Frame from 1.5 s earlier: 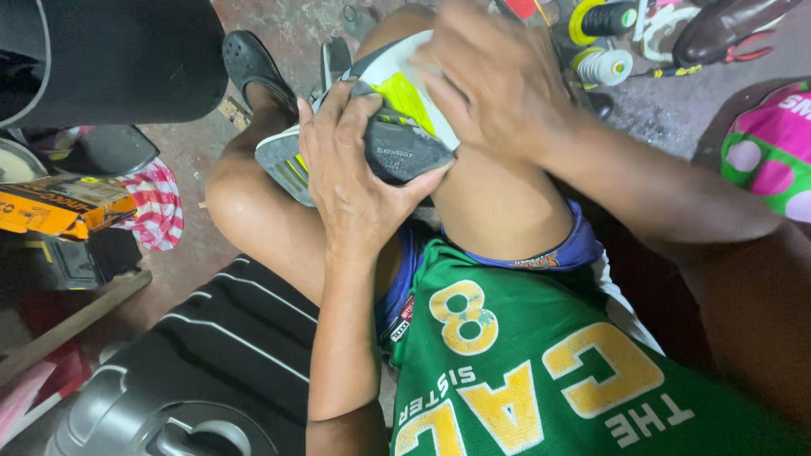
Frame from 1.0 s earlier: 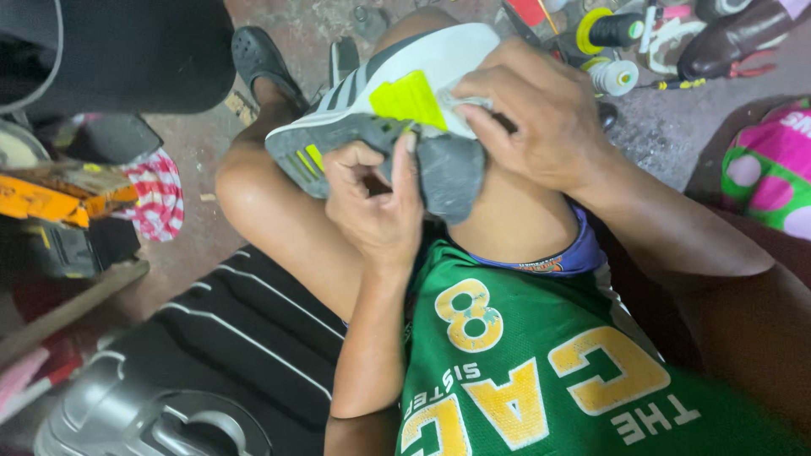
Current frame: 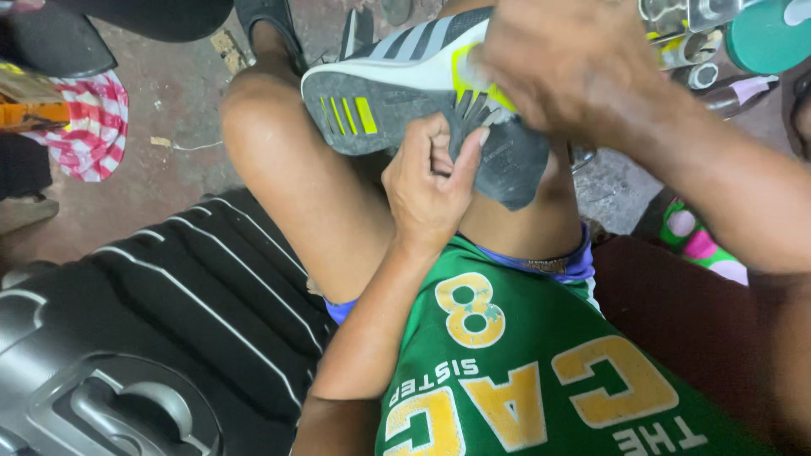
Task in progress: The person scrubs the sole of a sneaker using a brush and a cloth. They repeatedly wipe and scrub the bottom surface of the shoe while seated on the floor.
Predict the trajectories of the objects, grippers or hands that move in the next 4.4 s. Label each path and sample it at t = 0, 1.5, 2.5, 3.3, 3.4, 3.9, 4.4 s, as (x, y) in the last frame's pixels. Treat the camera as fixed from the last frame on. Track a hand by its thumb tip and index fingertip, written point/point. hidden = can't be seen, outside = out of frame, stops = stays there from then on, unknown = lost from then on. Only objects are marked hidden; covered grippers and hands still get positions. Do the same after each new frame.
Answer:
gray and white sneaker with neon sole inserts: (424, 86) (435, 89) (431, 90) (441, 65) (445, 66) (415, 54) (418, 69)
small gray cloth: (471, 70) (495, 55) (530, 74) (479, 73) (473, 81) (452, 65) (470, 64)
left hand: (479, 131)/(442, 125) (505, 236)/(518, 209) (394, 156)/(367, 158) (437, 90)/(442, 67) (438, 88)/(444, 63) (427, 99)/(435, 56) (462, 159)/(425, 51)
right hand: (480, 77)/(491, 67) (521, 65)/(528, 55) (513, 68)/(513, 55) (482, 96)/(495, 85) (480, 115)/(488, 103) (457, 94)/(481, 81) (475, 76)/(478, 59)

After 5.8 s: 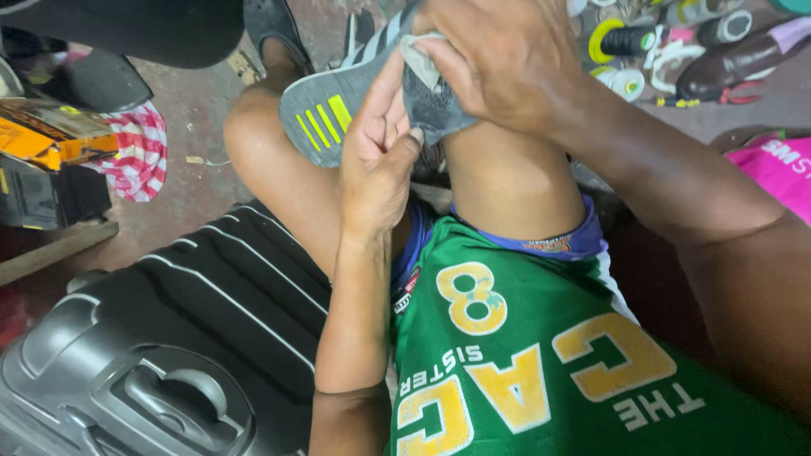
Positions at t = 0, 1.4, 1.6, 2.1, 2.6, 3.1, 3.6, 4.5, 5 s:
gray and white sneaker with neon sole inserts: (383, 66) (416, 51) (415, 64) (413, 60) (401, 48) (409, 57) (386, 68) (389, 50) (379, 79)
small gray cloth: (421, 58) (429, 90) (463, 108) (582, 47) (524, 77) (468, 105) (415, 35) (412, 89) (395, 45)
left hand: (423, 147)/(409, 52) (427, 133)/(414, 53) (417, 129)/(401, 50) (399, 104)/(378, 46) (401, 99)/(390, 51) (405, 95)/(395, 46) (419, 114)/(409, 58) (393, 147)/(369, 44) (405, 117)/(371, 52)
right hand: (432, 67)/(438, 56) (448, 104)/(464, 89) (473, 121)/(483, 106) (580, 63)/(586, 60) (425, 108)/(434, 95) (482, 111)/(485, 95) (424, 55)/(430, 36) (443, 102)/(441, 85) (412, 60)/(416, 44)

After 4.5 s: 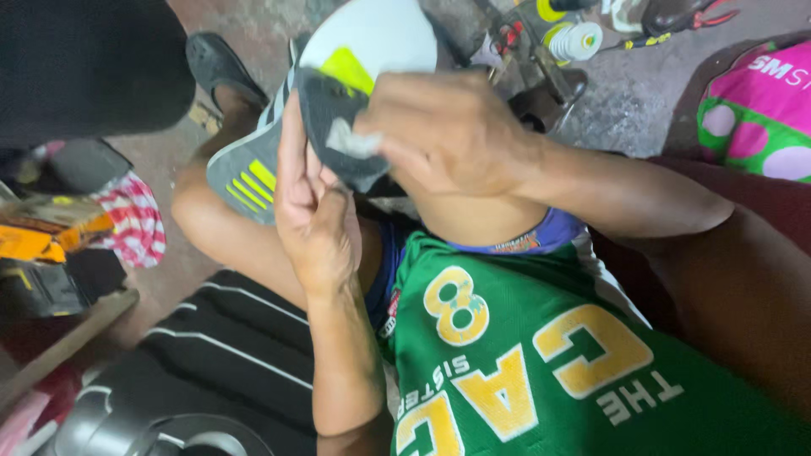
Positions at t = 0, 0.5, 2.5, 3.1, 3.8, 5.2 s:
gray and white sneaker with neon sole inserts: (329, 99) (328, 127) (363, 74) (384, 56) (392, 102) (372, 88)
small gray cloth: (352, 139) (327, 100) hidden hidden hidden hidden
dark metal scissors: hidden hidden hidden (528, 18) (465, 105) (642, 14)
left hand: (355, 191)/(308, 99) (359, 160)/(314, 104) (376, 110)/(309, 68) (447, 102)/(413, 31) (360, 63)/(364, 44) (396, 135)/(348, 119)
right hand: (387, 143)/(379, 129) (348, 109)/(348, 94) (499, 17)/(513, 9) (532, 43)/(513, 64) (621, 149)/(484, 76) outside

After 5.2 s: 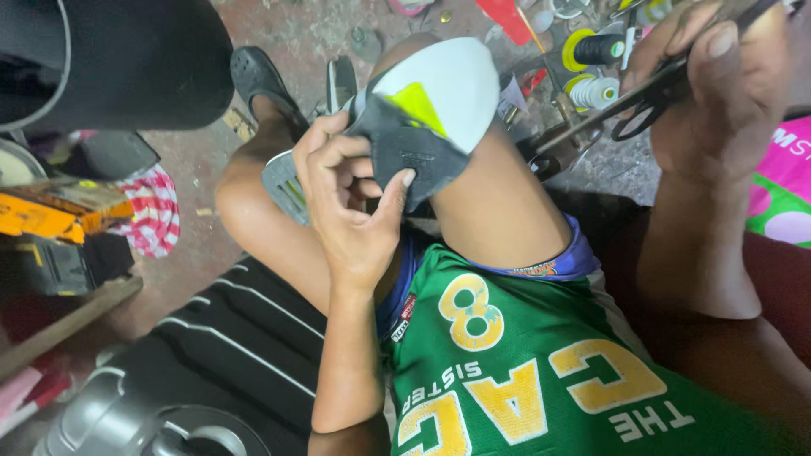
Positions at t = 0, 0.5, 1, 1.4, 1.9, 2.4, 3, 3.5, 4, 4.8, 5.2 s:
gray and white sneaker with neon sole inserts: (395, 124) (402, 123) (408, 116) (417, 111) (392, 118) (372, 90) stops
dark metal scissors: (659, 82) (486, 136) (470, 118) (477, 117) (522, 106) (484, 71) (471, 112) (475, 106) (465, 105) (443, 111) (445, 81)
left hand: (414, 169)/(369, 151) (412, 131)/(394, 121) (406, 107)/(384, 120) (408, 103)/(389, 113) (433, 139)/(425, 138) (402, 114)/(395, 84) (416, 141)/(380, 76) (410, 142)/(375, 75) (411, 145)/(374, 74) (419, 156)/(374, 75) (422, 156)/(377, 77)
right hand: (710, 36)/(672, 61) (497, 141)/(524, 122) (480, 136)/(510, 117) (486, 132)/(518, 115) (529, 118)/(567, 119) (492, 92)/(514, 78) (480, 124)/(517, 122) (487, 114)/(525, 116) (481, 119)/(513, 114) (463, 121)/(496, 113) (459, 112)/(491, 103)

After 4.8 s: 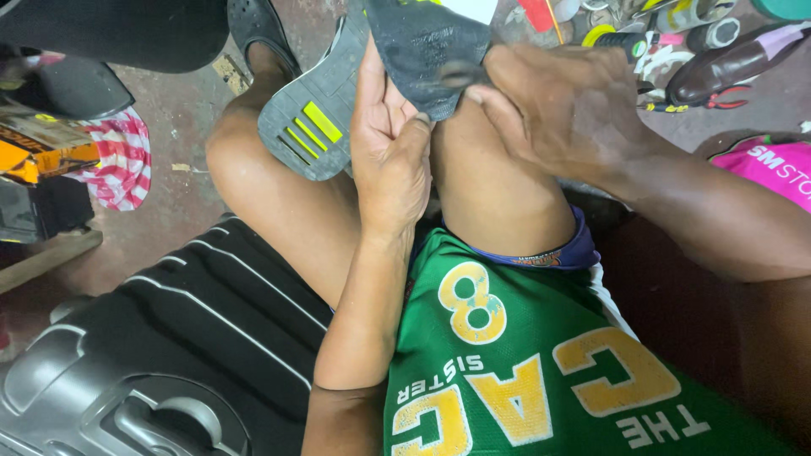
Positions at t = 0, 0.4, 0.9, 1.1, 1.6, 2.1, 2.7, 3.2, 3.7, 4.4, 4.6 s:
dark metal scissors: (461, 73) (467, 39) (454, 18) (424, 35) (418, 27) (418, 40) (411, 30) (405, 21) (429, 58) (440, 71) (433, 72)
left hand: (429, 123)/(386, 28) (431, 125)/(388, 31) (437, 102)/(415, 43) (435, 102)/(412, 41) (434, 102)/(416, 45) (435, 104)/(418, 45) (437, 107)/(414, 47) (438, 107)/(404, 37) (435, 102)/(408, 42) (436, 120)/(412, 40) (431, 121)/(408, 42)
right hand: (482, 86)/(518, 80) (479, 75)/(514, 67) (488, 42)/(500, 22) (464, 63)/(477, 42) (463, 51)/(476, 30) (454, 63)/(466, 35) (449, 48)/(452, 7) (452, 51)/(461, 18) (458, 77)/(496, 62) (477, 80)/(515, 66) (473, 80)/(508, 68)

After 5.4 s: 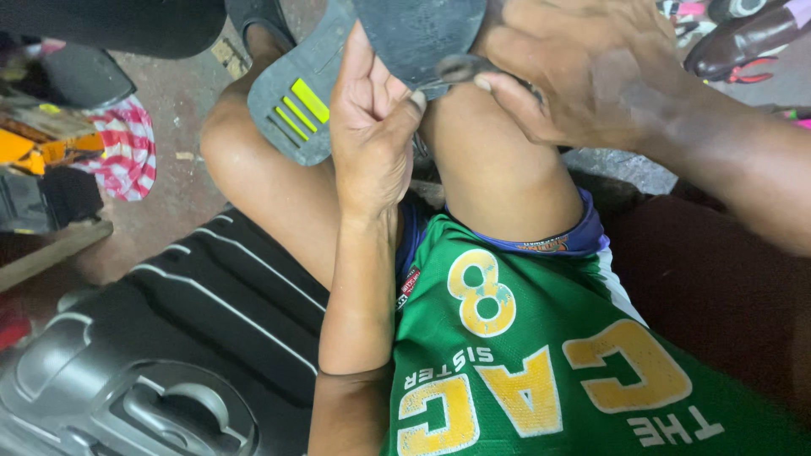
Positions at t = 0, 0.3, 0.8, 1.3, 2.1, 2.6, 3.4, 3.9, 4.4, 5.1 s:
gray and white sneaker with neon sole inserts: (367, 23) (368, 22) (375, 22) (383, 28) (441, 3) outside outside outside (416, 10) (392, 20)
small gray cloth: hidden hidden hidden hidden hidden hidden hidden (571, 16) (471, 13) (460, 33)
dark metal scissors: (466, 71) (471, 55) (475, 54) (483, 58) (599, 25) hidden hidden hidden hidden hidden
left hand: (425, 103)/(385, 2) (426, 106)/(383, 5) (425, 102)/outside (428, 102)/outside outside outside (487, 67)/outside (432, 58)/(430, 43) (424, 66)/(429, 12) (404, 68)/(411, 7)
right hand: (488, 84)/(518, 60) (495, 73)/(525, 55) (502, 78)/(530, 63) (502, 85)/(536, 76) (566, 28)/(582, 24) unknown

